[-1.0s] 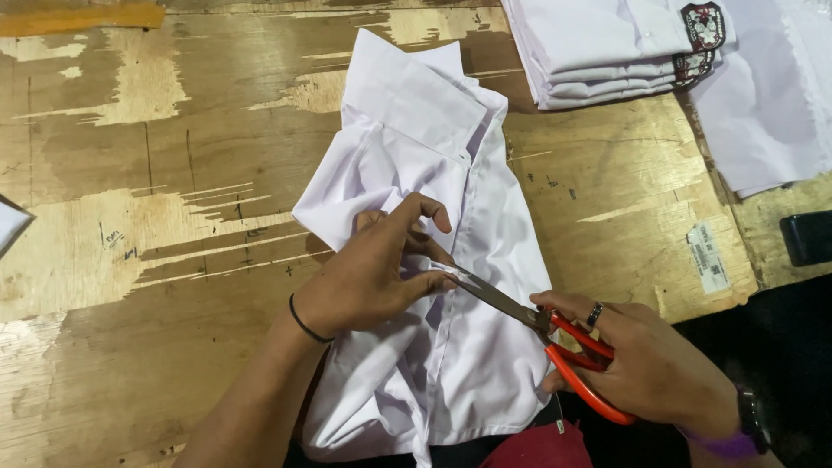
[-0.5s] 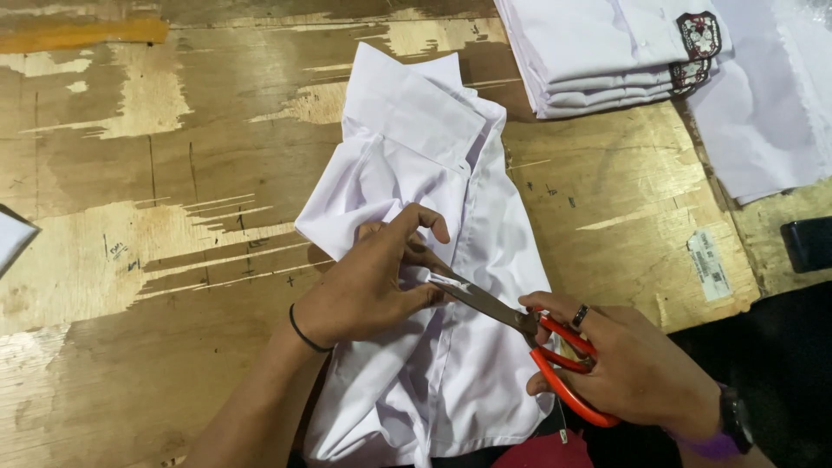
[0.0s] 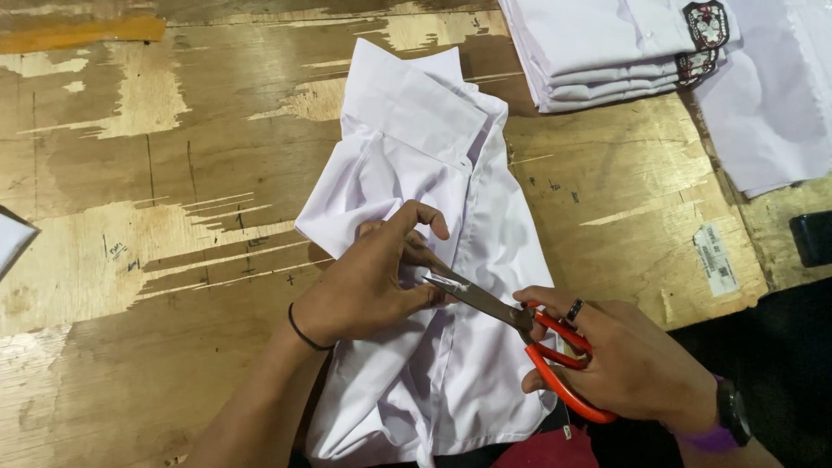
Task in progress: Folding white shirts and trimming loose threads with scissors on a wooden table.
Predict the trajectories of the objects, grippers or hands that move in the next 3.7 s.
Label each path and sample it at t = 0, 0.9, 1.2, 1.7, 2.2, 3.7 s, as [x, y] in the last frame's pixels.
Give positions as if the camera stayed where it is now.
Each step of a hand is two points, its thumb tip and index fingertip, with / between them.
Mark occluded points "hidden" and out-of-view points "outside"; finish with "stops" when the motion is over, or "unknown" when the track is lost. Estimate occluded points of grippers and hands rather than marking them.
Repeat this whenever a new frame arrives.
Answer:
red-handled scissors: [524, 321] [514, 319] [508, 318] [504, 314] [507, 311] [608, 238]
right hand: [521, 390]/[517, 300] [509, 388]/[512, 299] [504, 391]/[506, 298] [498, 385]/[502, 295] [502, 385]/[505, 288] [453, 284]/[459, 285]

